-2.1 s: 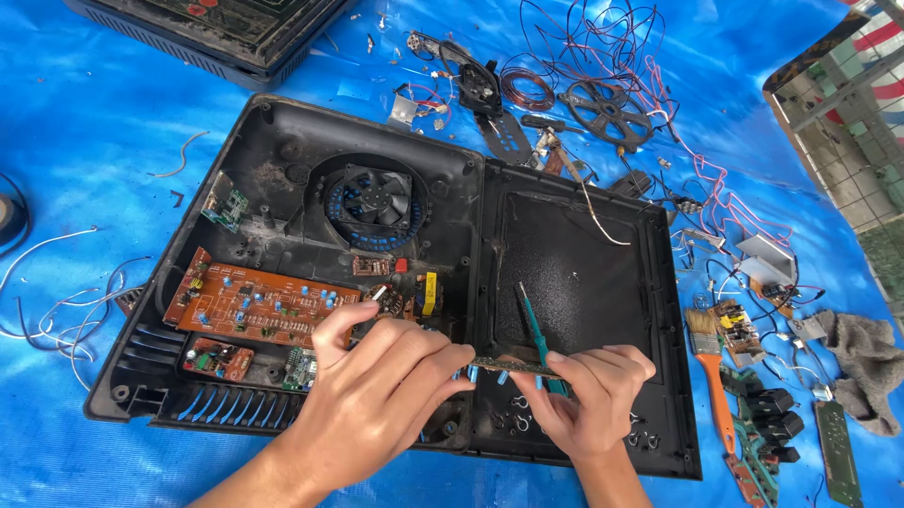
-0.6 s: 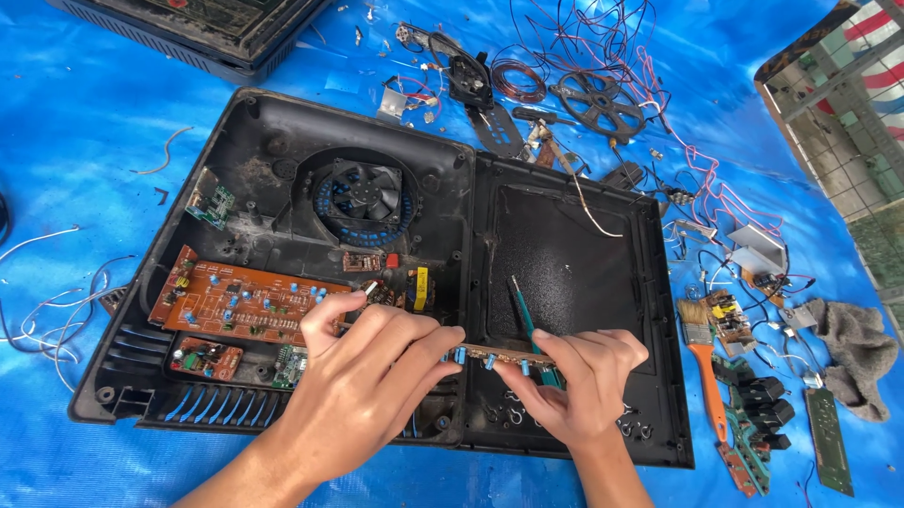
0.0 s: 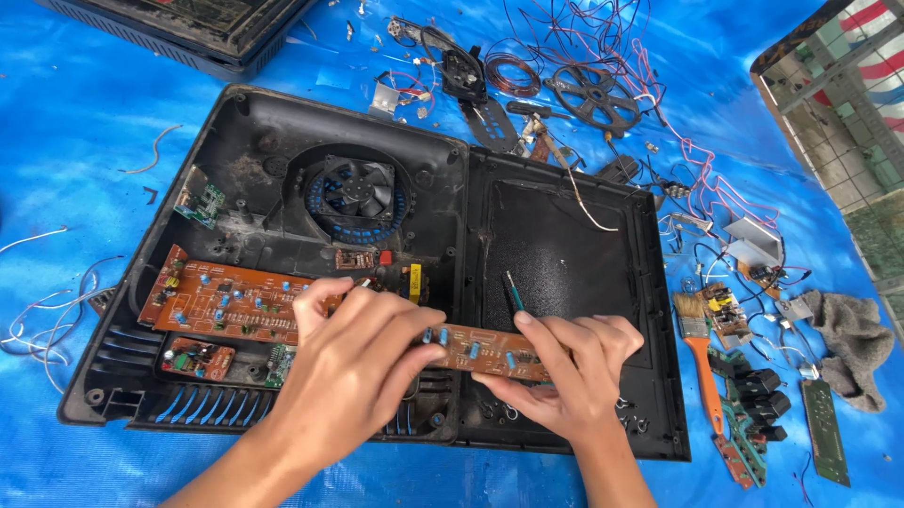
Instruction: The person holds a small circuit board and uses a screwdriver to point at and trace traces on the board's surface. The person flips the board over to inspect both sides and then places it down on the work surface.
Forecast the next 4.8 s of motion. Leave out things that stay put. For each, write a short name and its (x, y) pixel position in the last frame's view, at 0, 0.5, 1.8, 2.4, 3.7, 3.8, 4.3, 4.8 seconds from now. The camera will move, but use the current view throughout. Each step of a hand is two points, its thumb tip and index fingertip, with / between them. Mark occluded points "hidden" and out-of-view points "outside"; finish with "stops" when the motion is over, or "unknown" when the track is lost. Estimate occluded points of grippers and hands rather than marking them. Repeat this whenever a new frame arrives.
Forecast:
left hand: (440, 347)/(438, 323) (443, 353)/(440, 327) (441, 350)/(435, 330) (439, 352)/(436, 325) (431, 332)/(431, 331) (431, 331)/(431, 333) (431, 334)/(432, 333) (439, 339)/(433, 332)

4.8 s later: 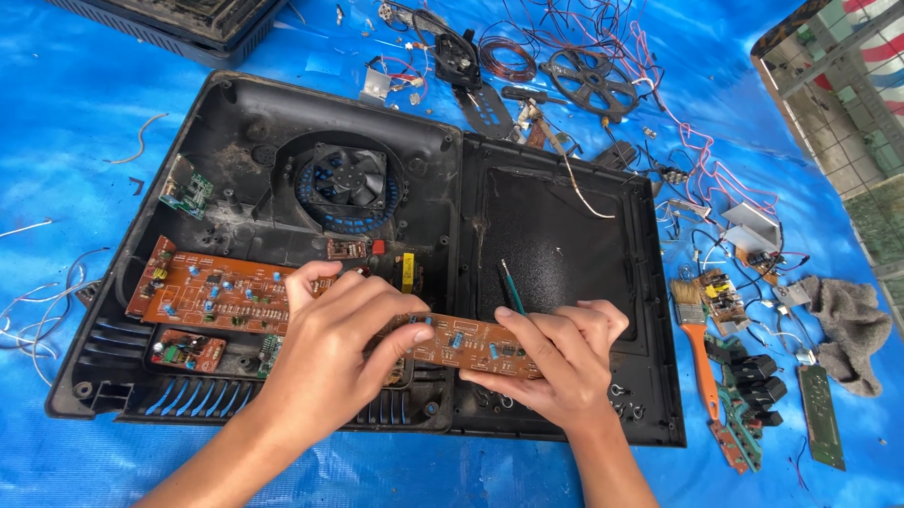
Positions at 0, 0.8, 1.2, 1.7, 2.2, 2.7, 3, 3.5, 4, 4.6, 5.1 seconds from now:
long narrow brown circuit board with blue capacitors: (438, 340) (439, 338) (452, 321) (459, 319) (460, 329) (457, 328) stops
left hand: (430, 330)/(424, 322) (425, 330)/(425, 322) (454, 394)/(407, 256) (440, 359)/(385, 252) (450, 362)/(449, 306) (445, 355)/(448, 304) (444, 355)/(448, 301) (442, 350)/(453, 304) (440, 354)/(459, 305) (432, 355)/(458, 300) (438, 353)/(453, 296)
right hand: (461, 371)/(503, 315) (462, 372)/(503, 315) (480, 369)/(530, 302) (491, 371)/(538, 295) (484, 379)/(529, 300) (479, 372)/(528, 300) stops

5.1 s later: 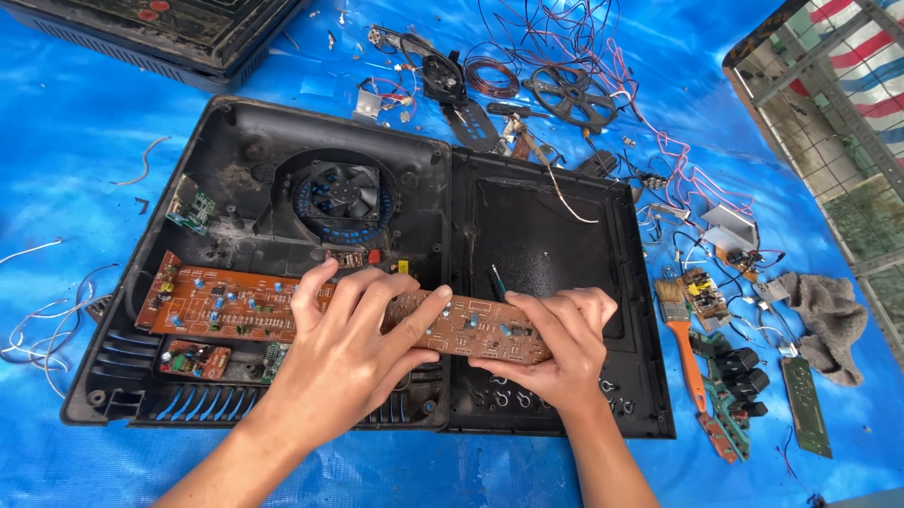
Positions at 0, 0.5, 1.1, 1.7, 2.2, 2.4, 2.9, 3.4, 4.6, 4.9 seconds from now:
long narrow brown circuit board with blue capacitors: (444, 323) (445, 324) (446, 325) (447, 329) (448, 330) (448, 330) (447, 330) (451, 324) (461, 301) (465, 301)
left hand: (431, 349)/(443, 294) (436, 347)/(441, 293) (438, 350)/(447, 287) (439, 353)/(460, 303) (437, 355)/(455, 303) (441, 356)/(457, 308) (439, 355)/(451, 306) (444, 350)/(437, 287) (420, 319)/(357, 260) (419, 321)/(373, 272)
right hand: (469, 366)/(512, 300) (471, 367)/(513, 298) (474, 366)/(513, 298) (475, 368)/(514, 299) (473, 368)/(514, 299) (474, 368)/(516, 301) (471, 368)/(514, 301) (475, 368)/(519, 299) (488, 352)/(544, 289) (488, 352)/(542, 289)

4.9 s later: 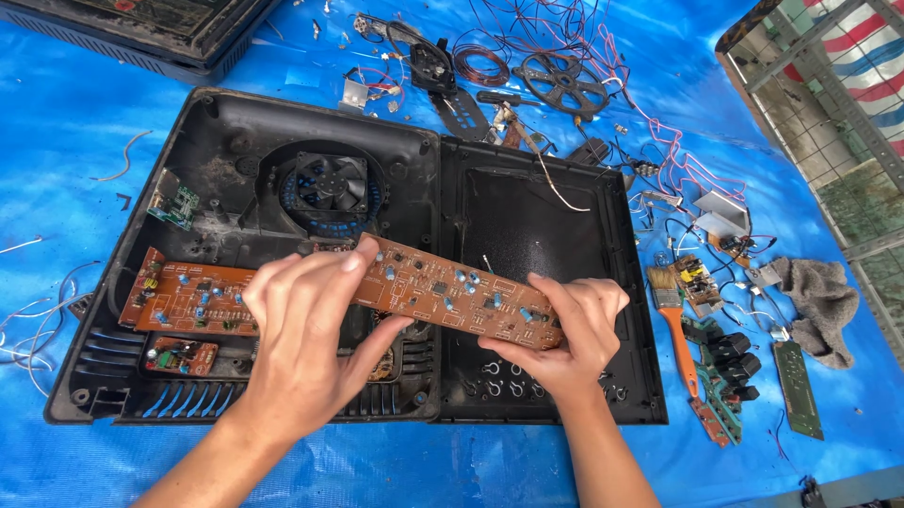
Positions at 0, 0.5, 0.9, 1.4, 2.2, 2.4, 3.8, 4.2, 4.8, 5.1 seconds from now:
long narrow brown circuit board with blue capacitors: (453, 294) (452, 306) (447, 317) (447, 318) (449, 320) (449, 320) (447, 321) (445, 322) (450, 322) (450, 309)
left hand: (407, 315)/(357, 265) (363, 313)/(355, 263) (346, 304)/(350, 280) (334, 307)/(344, 286) (348, 313)/(348, 285) (346, 313)/(349, 285) (341, 335)/(347, 288) (339, 334)/(347, 290) (362, 331)/(349, 295) (354, 316)/(338, 299)

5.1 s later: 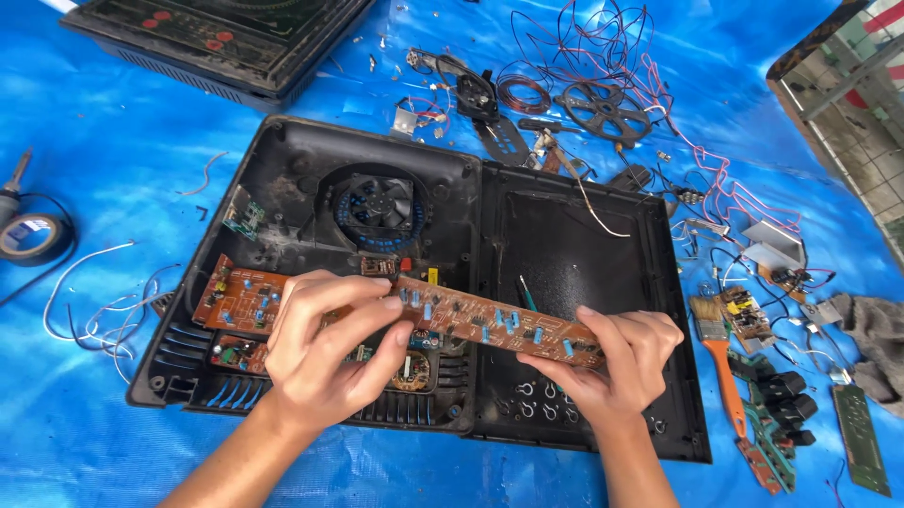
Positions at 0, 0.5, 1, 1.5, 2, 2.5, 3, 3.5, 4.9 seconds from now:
long narrow brown circuit board with blue capacitors: (493, 323) (490, 323) (490, 313) (489, 322) (480, 323) (473, 326) (474, 320) (497, 301) (496, 314)
left hand: (405, 323)/(393, 306) (404, 302)/(402, 299) (404, 289)/(398, 282) (389, 301)/(391, 296) (384, 305)/(385, 294) (377, 311)/(387, 291) (372, 304)/(380, 291) (363, 287)/(363, 284) (424, 333)/(397, 257)
right hand: (520, 359)/(584, 314) (520, 355)/(580, 317) (517, 352)/(567, 304) (514, 359)/(554, 304) (508, 361)/(543, 306) (500, 363)/(536, 308) (503, 353)/(537, 300) (518, 344)/(563, 298) (520, 364)/(569, 300)

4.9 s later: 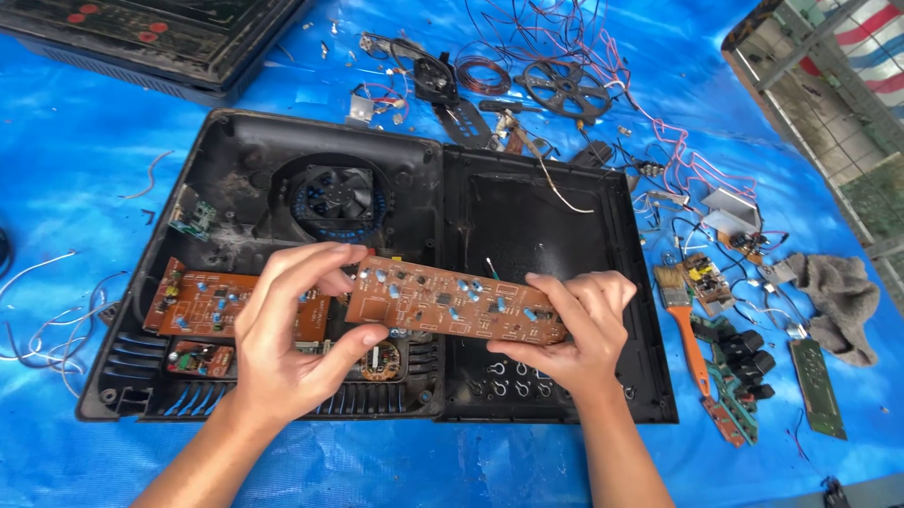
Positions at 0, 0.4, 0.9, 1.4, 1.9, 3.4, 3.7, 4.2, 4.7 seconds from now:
long narrow brown circuit board with blue capacitors: (455, 303) (453, 305) (451, 306) (451, 309) (453, 316) (445, 359) (444, 356) (447, 357) (441, 353)
left hand: (378, 329)/(345, 253) (385, 339)/(346, 256) (414, 350)/(369, 257) (409, 350)/(357, 259) (416, 360)/(362, 262) (413, 374)/(400, 352) (409, 375)/(404, 338) (404, 380)/(409, 335) (406, 369)/(402, 340)
right hand: (486, 351)/(531, 283) (487, 355)/(528, 283) (488, 356)/(528, 283) (489, 356)/(529, 283) (492, 363)/(528, 287) (477, 366)/(470, 331) (469, 355)/(468, 328) (477, 347)/(474, 329) (469, 357)/(467, 330)

